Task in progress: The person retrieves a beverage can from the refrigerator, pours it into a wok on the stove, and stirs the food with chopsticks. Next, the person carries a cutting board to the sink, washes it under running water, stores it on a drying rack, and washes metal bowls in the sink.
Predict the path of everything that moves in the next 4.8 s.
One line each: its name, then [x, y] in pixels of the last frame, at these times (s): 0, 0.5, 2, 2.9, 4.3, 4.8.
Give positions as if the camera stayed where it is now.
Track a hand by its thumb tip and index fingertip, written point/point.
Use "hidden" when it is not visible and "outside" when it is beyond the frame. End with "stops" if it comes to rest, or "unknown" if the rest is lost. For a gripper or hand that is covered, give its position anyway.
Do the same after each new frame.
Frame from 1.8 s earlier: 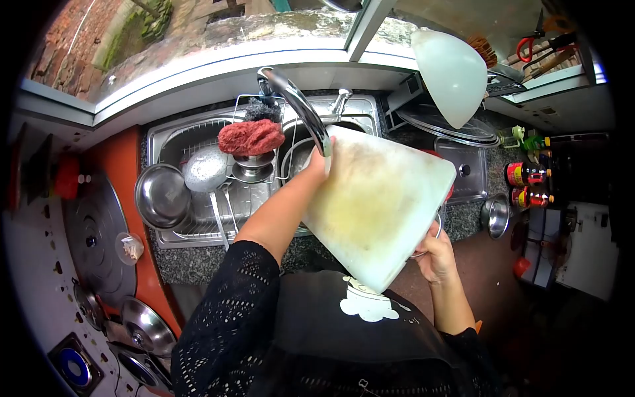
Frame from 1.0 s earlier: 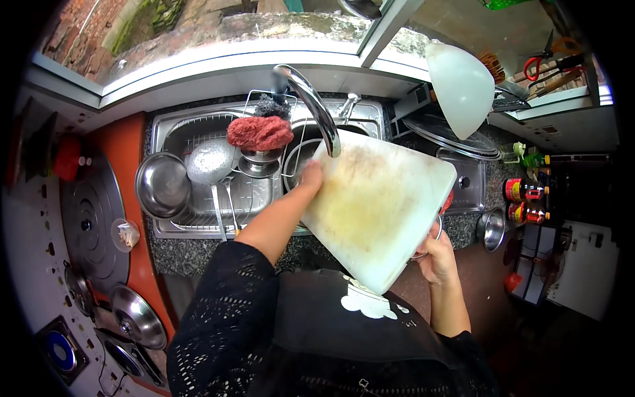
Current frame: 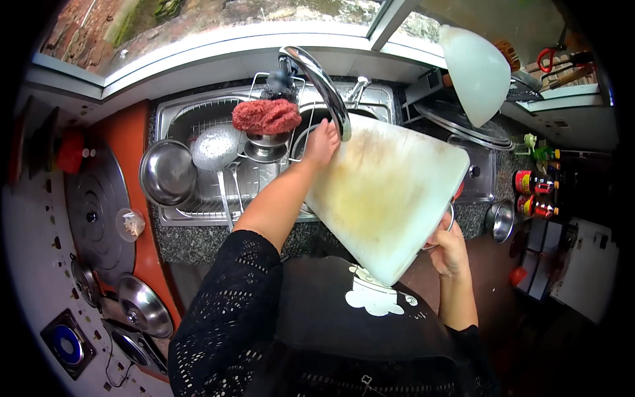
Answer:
left hand: [328, 121]/[342, 121] [422, 224]/[431, 189] [327, 167]/[319, 163] [385, 195]/[391, 170] [361, 149]/[360, 140] [385, 135]/[368, 130]
right hand: [430, 236]/[423, 206] [433, 225]/[426, 197] [427, 223]/[422, 197] [431, 226]/[427, 202] [427, 224]/[422, 199] [428, 232]/[422, 205]

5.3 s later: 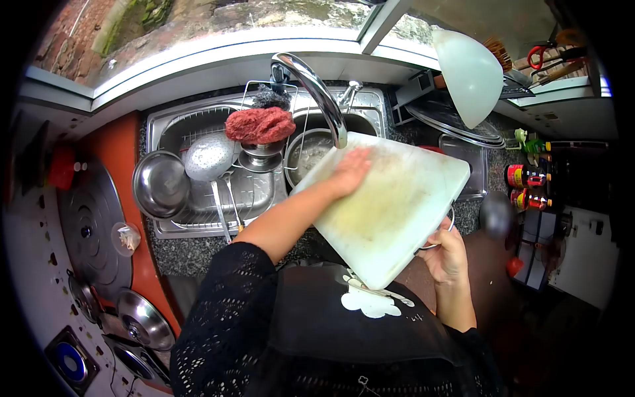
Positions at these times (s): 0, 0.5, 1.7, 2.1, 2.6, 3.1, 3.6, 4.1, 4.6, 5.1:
white plastic cutting board: [383, 200] [413, 232] [415, 242] [416, 238] [417, 240] [412, 232] [388, 215] [374, 208] [370, 206] [364, 212]
steel wool scrubber: [270, 100] [270, 100] [270, 100] [270, 100] [270, 100] [270, 100] [270, 100] [270, 100] [272, 93] [293, 125]
left hand: [369, 163]/[367, 149] [312, 176]/[314, 171] [287, 180]/[282, 168] [325, 174]/[333, 173] [387, 176]/[406, 186] [315, 181]/[311, 173] [288, 200]/[286, 194] [289, 199]/[290, 192] [264, 106]/[262, 97] [288, 147]/[281, 142]
right hand: [433, 238]/[424, 211] [468, 275]/[463, 246] [474, 285]/[474, 266] [474, 280]/[471, 256] [469, 274]/[465, 252] [470, 274]/[466, 244] [439, 258]/[437, 234] [413, 262]/[414, 242] [421, 252]/[415, 238] [411, 244]/[413, 213]

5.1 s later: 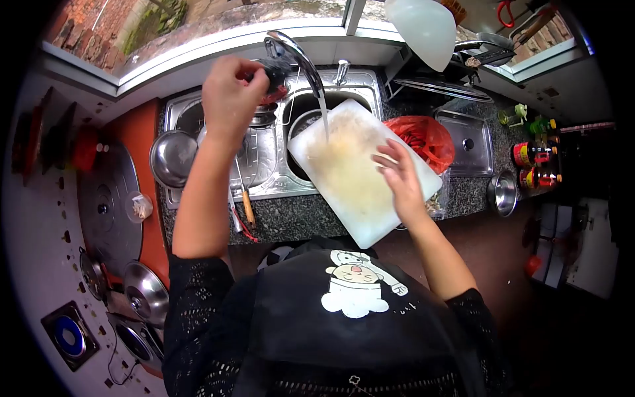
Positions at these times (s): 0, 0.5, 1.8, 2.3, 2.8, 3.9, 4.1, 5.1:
white plastic cutting board: [361, 171] [361, 171] [360, 163] [355, 156] [354, 156] [346, 165] [350, 166] [365, 162]
steel wool scrubber: [274, 72] [321, 115] [336, 177] [323, 156] hidden [306, 170] [307, 165] [312, 144]
left hand: [262, 73]/[258, 71] [336, 248]/[326, 241] [358, 194]/[346, 180] [353, 183]/[341, 170] [352, 184]/[342, 172] [321, 198]/[318, 186] [334, 205]/[329, 192] [369, 201]/[356, 188]
right hand: [387, 170]/[387, 144] [323, 99]/[313, 106] [344, 177]/[335, 175] [326, 162]/[325, 158] [320, 149]/[322, 147] [308, 166]/[308, 164] [321, 134]/[323, 134] [310, 142]/[311, 138]

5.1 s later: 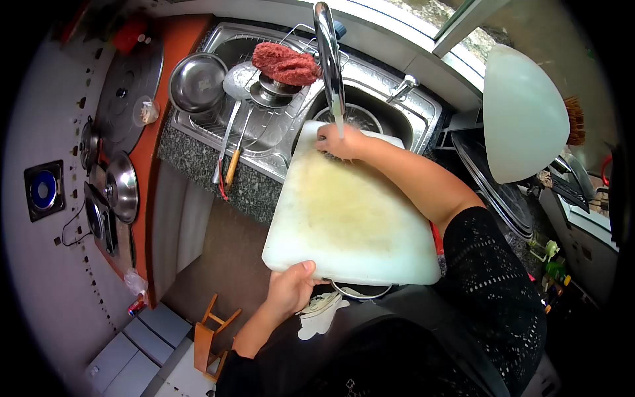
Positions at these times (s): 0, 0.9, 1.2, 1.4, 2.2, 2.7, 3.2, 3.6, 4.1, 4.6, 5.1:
white plastic cutting board: [351, 208] [360, 167] [357, 168] [354, 164] [350, 165] [349, 169] [353, 166] [346, 171] [340, 181] [342, 184] [348, 176]
steel wool scrubber: [325, 145] [326, 223] [357, 123] [315, 168] [351, 174] [360, 160] [370, 143] [379, 128] hidden hidden hidden
left hand: [307, 265]/[312, 237] [336, 241]/[330, 208] [339, 244]/[332, 214] [337, 247]/[329, 215] [328, 247]/[322, 219] [326, 250]/[322, 221] [329, 247]/[323, 219] stops
right hand: [318, 146]/[324, 141] [318, 219]/[315, 209] [353, 110]/[356, 111] [308, 167]/[311, 160] [349, 167]/[353, 165] [381, 130]/[384, 134] [382, 130]/[382, 136] [376, 124]/[387, 110] [353, 72]/[350, 69] [338, 140]/[312, 138] [346, 148]/[345, 130]

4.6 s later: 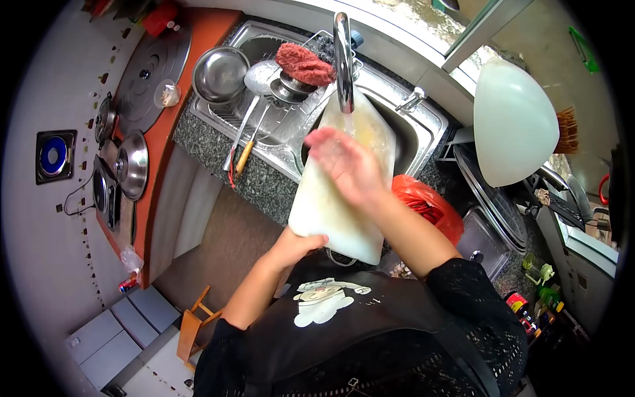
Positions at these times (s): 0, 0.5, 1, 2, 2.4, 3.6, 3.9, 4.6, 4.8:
white plastic cutting board: [345, 179] [351, 172] [348, 164] [350, 169] [354, 172] [360, 182] [360, 174] [341, 201] [333, 225]
red plastic bag of chilies: [427, 208] [427, 208] [427, 208] [427, 208] [429, 222] [438, 227] stops
left hand: [324, 239]/[324, 213] [329, 237]/[326, 212] [328, 239]/[329, 213] [332, 238]/[328, 212] [330, 239]/[327, 215] [330, 233]/[326, 207] [325, 237]/[324, 207] [292, 257]/[295, 229] [275, 279]/[281, 245]
right hand: [345, 136]/[322, 131] [353, 149]/[354, 133] [337, 240]/[317, 220] [385, 169]/[397, 157] [410, 209]/[403, 202] [365, 112]/[354, 105] [320, 182]/[307, 157] [401, 176]/[401, 174] [398, 220]/[380, 214]

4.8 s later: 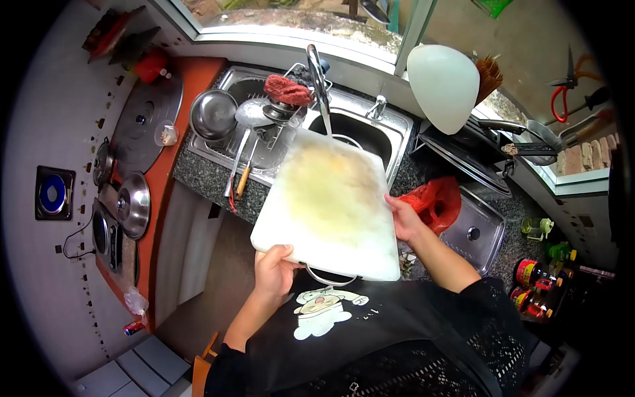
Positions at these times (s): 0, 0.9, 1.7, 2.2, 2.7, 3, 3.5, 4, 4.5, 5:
white plastic cutting board: [329, 204] [272, 229] [271, 233] [275, 244] [305, 261] [291, 280] [308, 299] hidden hidden [508, 35]
left hand: [286, 247]/[288, 222] [214, 221]/[226, 225] [227, 224]/[239, 229] [234, 234]/[247, 239] [251, 245]/[262, 245] [269, 235]/[277, 218] [224, 231]/[210, 209] unknown
right hand: [385, 197]/[369, 199] [296, 223]/[309, 214] [279, 219]/[305, 208] [293, 227]/[316, 219] [324, 267]/[343, 226] [318, 307]/[320, 262] [410, 337]/[391, 303] unknown

